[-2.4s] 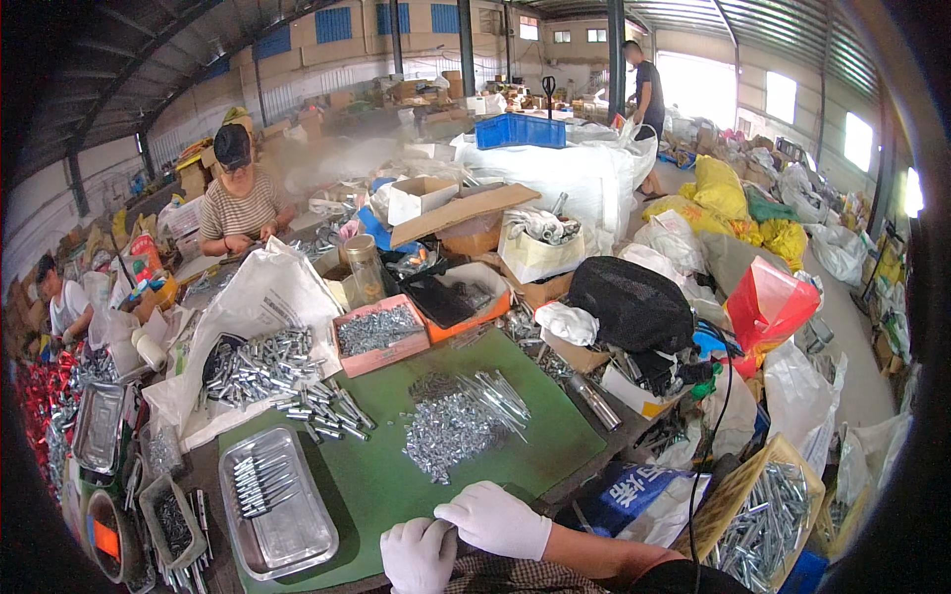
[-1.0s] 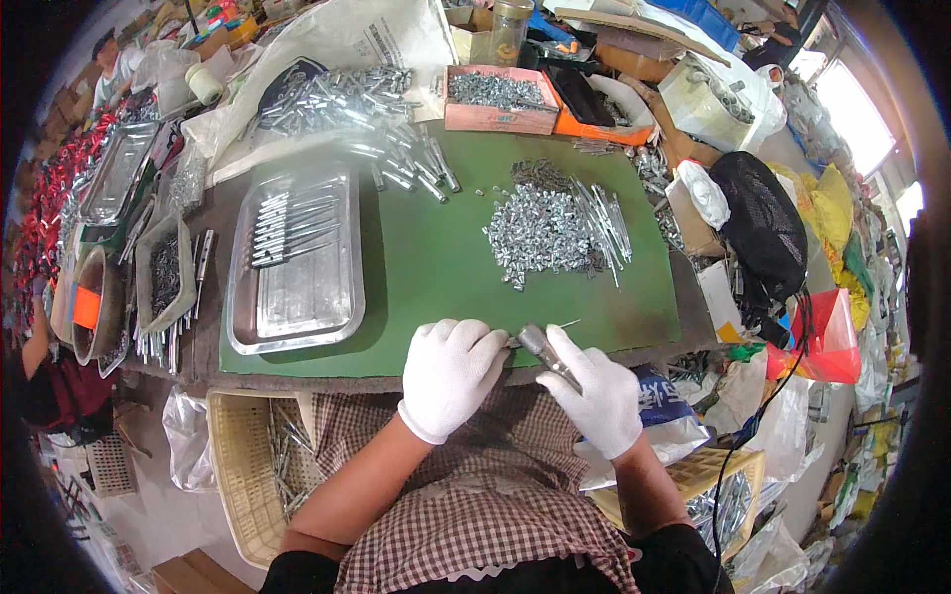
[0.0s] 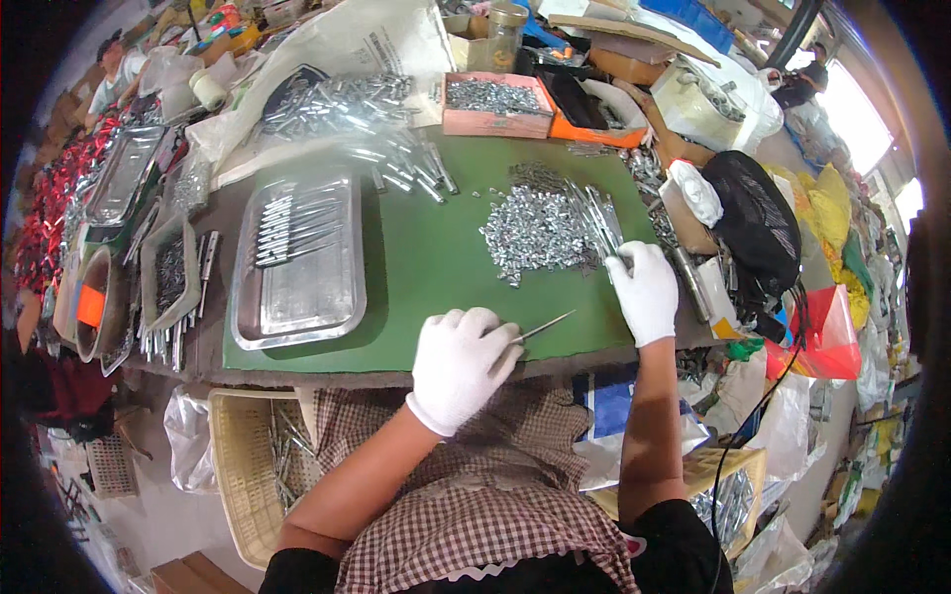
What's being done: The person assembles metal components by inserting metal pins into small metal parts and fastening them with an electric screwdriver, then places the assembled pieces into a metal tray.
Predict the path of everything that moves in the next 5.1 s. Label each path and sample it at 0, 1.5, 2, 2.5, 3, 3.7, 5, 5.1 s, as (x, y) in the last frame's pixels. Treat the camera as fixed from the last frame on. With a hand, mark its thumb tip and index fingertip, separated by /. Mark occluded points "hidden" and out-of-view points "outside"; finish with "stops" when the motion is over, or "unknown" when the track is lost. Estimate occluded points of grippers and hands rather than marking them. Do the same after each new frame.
thin metal pin: (606, 248) hidden hidden (543, 342) (540, 344) (553, 334) hidden hidden
left hand: (511, 348)/(514, 331) (447, 208)/(442, 209) (528, 351)/(524, 344) (510, 356)/(513, 339) (503, 359)/(509, 346) (514, 356)/(516, 347) (539, 342)/(523, 339) (540, 342)/(522, 340)
right hand: (614, 262)/(622, 256) (606, 295)/(596, 283) (622, 313)/(613, 297) (564, 346)/(558, 340) (554, 345)/(550, 341) (591, 277)/(596, 268) (551, 333)/(550, 316) (547, 334)/(547, 320)

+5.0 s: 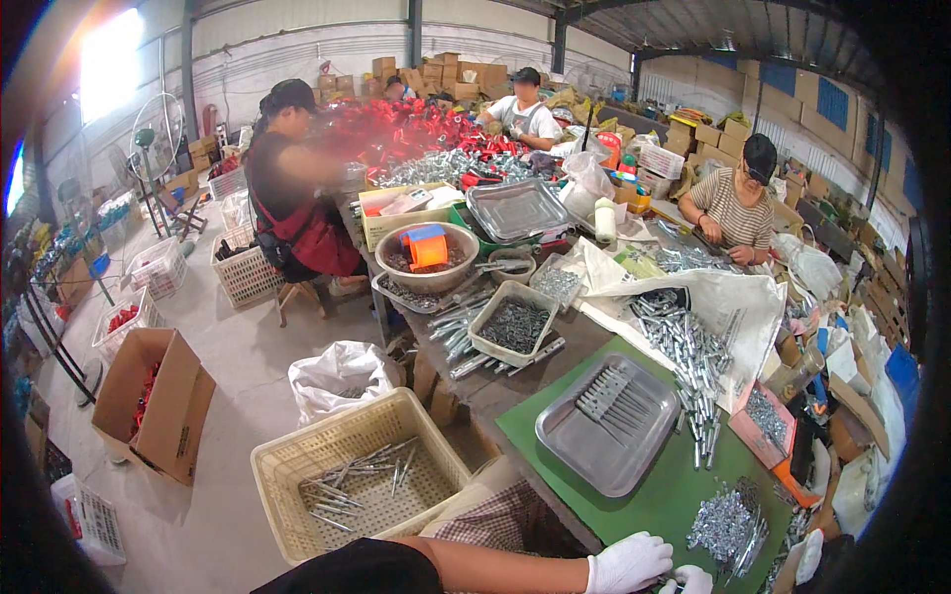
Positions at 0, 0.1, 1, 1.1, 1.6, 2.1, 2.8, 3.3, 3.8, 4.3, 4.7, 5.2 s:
short metal sleeve: hidden hidden hidden hidden (659, 579) (662, 576) (662, 575) (666, 577) (625, 450) (596, 415) (588, 414) (588, 414)
thin metal pin: hidden hidden hidden hidden (669, 589) (676, 586) (674, 587) (678, 586) (642, 467) (613, 433) (603, 431) (603, 431)
thin metal pin: hidden hidden hidden hidden hidden hidden hidden hidden (753, 554) (751, 572) (668, 591) (671, 585)
left hand: (660, 585)/(653, 577) (661, 585)/(652, 577) (655, 586)/(654, 577) (653, 583)/(654, 574) (645, 582)/(648, 575) (643, 577)/(654, 572) (642, 577)/(653, 570) (647, 582)/(662, 575) (611, 453)/(612, 448) (601, 420)/(614, 413) (687, 451)/(695, 449) (652, 573)/(663, 570)
right hand: (670, 585)/(678, 576) (667, 584)/(675, 577) (665, 584)/(671, 575) (662, 585)/(669, 577) outside/(701, 587) outside outside/(680, 592) outside (748, 565)/(753, 571) (746, 582)/(750, 578) (676, 593)/(679, 587) outside/(679, 591)

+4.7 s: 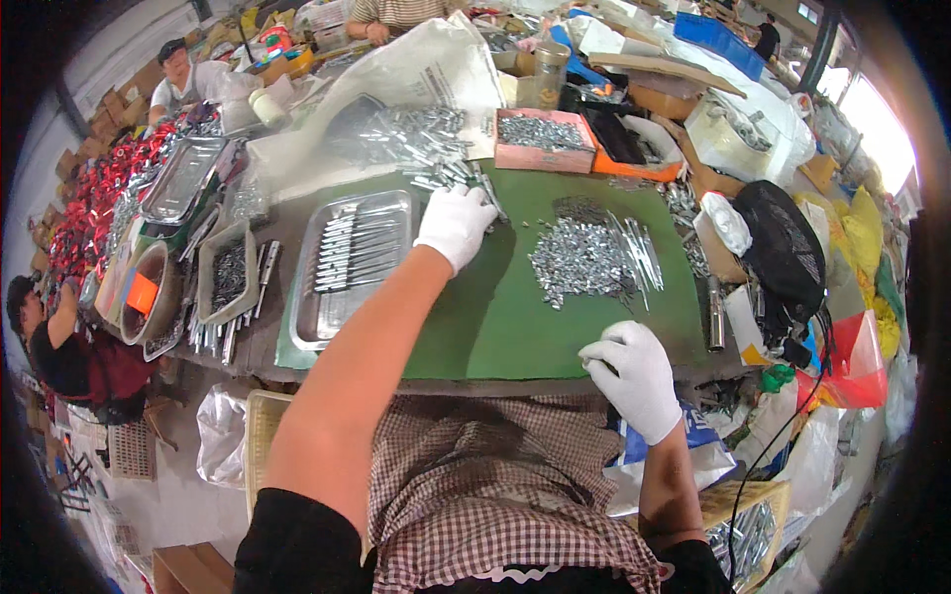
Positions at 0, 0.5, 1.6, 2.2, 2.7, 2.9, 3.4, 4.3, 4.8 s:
thick steel cylindrical tool: (716, 316) (716, 316) (716, 316) (716, 316) (716, 316) (716, 316) (718, 310) (697, 323) (715, 313)
short metal sleeve: hidden (564, 350) (567, 354) (565, 352) (567, 352) (568, 352) (571, 352) (572, 351) (472, 318)
thin metal pin: (584, 365) (584, 353) (599, 347) hidden hidden hidden (605, 345) (602, 345) (517, 317)
left hand: (476, 223)/(484, 215) (551, 357)/(558, 349) (553, 362)/(561, 348) (552, 363)/(559, 351) (551, 365)/(554, 355) (550, 364)/(552, 354) (556, 360)/(566, 345) (560, 361)/(567, 342) (465, 329)/(466, 317)
right hand: (594, 361)/(590, 353) (603, 355)/(600, 352) (627, 317)/(631, 316) (577, 350)/(573, 334) (573, 358)/(574, 349) (563, 356)/(564, 349) (710, 321)/(728, 296) (681, 342)/(705, 312) (657, 263)/(668, 264)

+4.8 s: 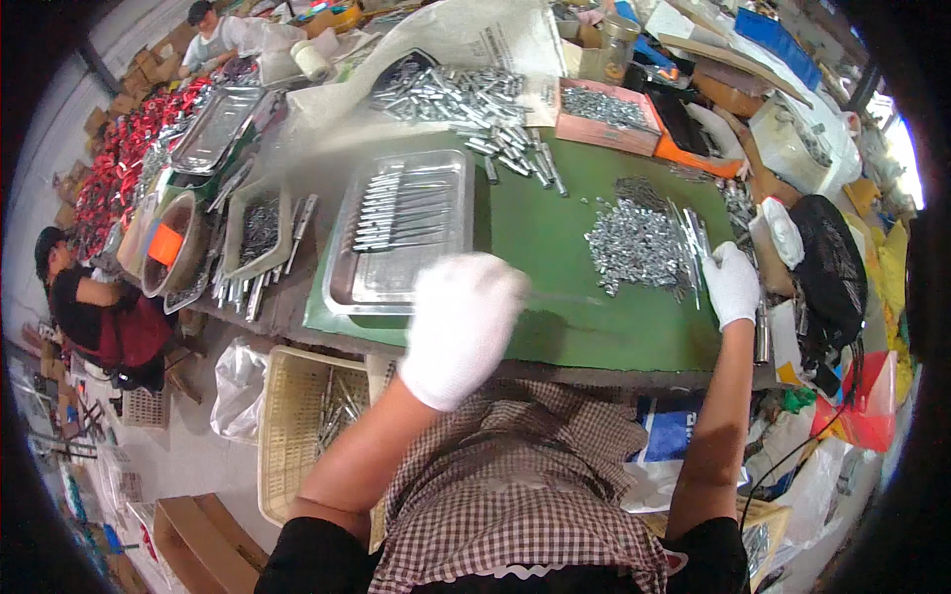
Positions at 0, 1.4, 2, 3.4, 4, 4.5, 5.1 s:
short metal sleeve: (522, 294) (366, 255) stops
thin metal pin: (569, 298) (411, 251) stops
bunch of metal sleeves: (519, 156) (504, 133) (522, 178) (528, 243) stops
short metal sleeve: hidden hidden hidden hidden (571, 182) (613, 344) (615, 345)
thin metal pin: (700, 245) (663, 304) (662, 301) (659, 307) (658, 305) (635, 342) (639, 343)
left hand: (512, 305)/(515, 293) (540, 154)/(516, 132) (545, 185)/(530, 167) (531, 171)/(516, 164) (564, 191)/(562, 181) (596, 354)/(603, 334) (599, 355)/(607, 337)
right hand: (707, 258)/(716, 262) (674, 330)/(674, 313) (674, 324)/(675, 306) (669, 330)/(671, 312) (669, 328)/(671, 311) (657, 348)/(653, 341) (656, 351)/(657, 345)

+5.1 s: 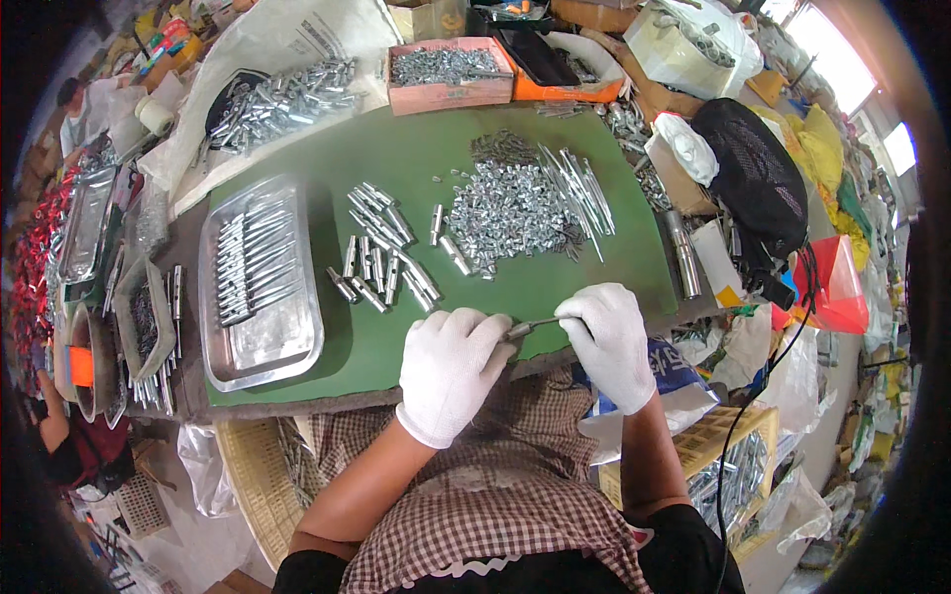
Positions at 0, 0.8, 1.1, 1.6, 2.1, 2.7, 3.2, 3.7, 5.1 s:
thick steel cylindrical tool: (682, 252) (682, 252) (682, 252) (682, 252) (682, 252) (566, 347) (679, 242) (683, 251) (683, 251)
short metal sleeve: (516, 331) (519, 330) (517, 331) (515, 329) (516, 329) (517, 330) (519, 330) (518, 330) (235, 331)
thin metal pin: (544, 321) (556, 312) (555, 313) (555, 312) (556, 311) (562, 312) (561, 312) (557, 314) (273, 324)
thin metal pin: hidden hidden hidden hidden hidden hidden hidden (596, 191) (589, 254)
left hand: (502, 347)/(503, 326) (502, 343)/(508, 326) (501, 345)/(506, 326) (499, 346)/(504, 327) (501, 342)/(504, 325) (501, 342)/(506, 321) (506, 340)/(509, 321) (515, 341)/(519, 318) (442, 336)/(451, 323)
right hand: (568, 321)/(566, 316) (582, 264)/(582, 261) (580, 264)/(580, 264) (533, 327)/(525, 313) (610, 290)/(610, 253) (552, 377)/(559, 318) (668, 243)/(683, 222) (604, 204)/(613, 206) (609, 274)/(612, 270)

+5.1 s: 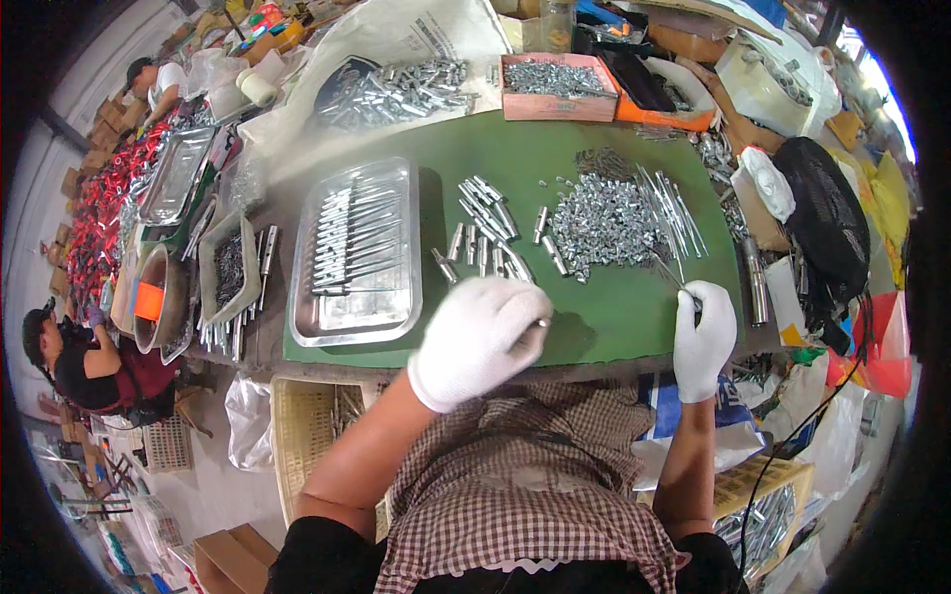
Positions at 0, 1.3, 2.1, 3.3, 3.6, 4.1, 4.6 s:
thick steel cylindrical tool: (755, 281) (755, 281) (755, 281) (643, 342) (694, 316) (723, 305) (753, 292)
short metal sleeve: (541, 321) (592, 329) hidden (592, 328) (591, 330) (551, 330) (335, 292)
thin metal pin: (670, 273) (628, 320) hidden (629, 312) (630, 315) (596, 324) (374, 293)
left hand: (530, 327)/(542, 314) (569, 341)/(577, 329) (567, 343)/(575, 332) (571, 338)/(580, 325) (578, 342)/(585, 322) (541, 338)/(545, 327) (337, 300)/(338, 289)
right hand: (686, 295)/(689, 292) (659, 275)/(661, 269) (589, 334)/(595, 324) (622, 374)/(639, 319) (681, 334)/(708, 291) (709, 231)/(716, 228) (712, 252)/(715, 247)

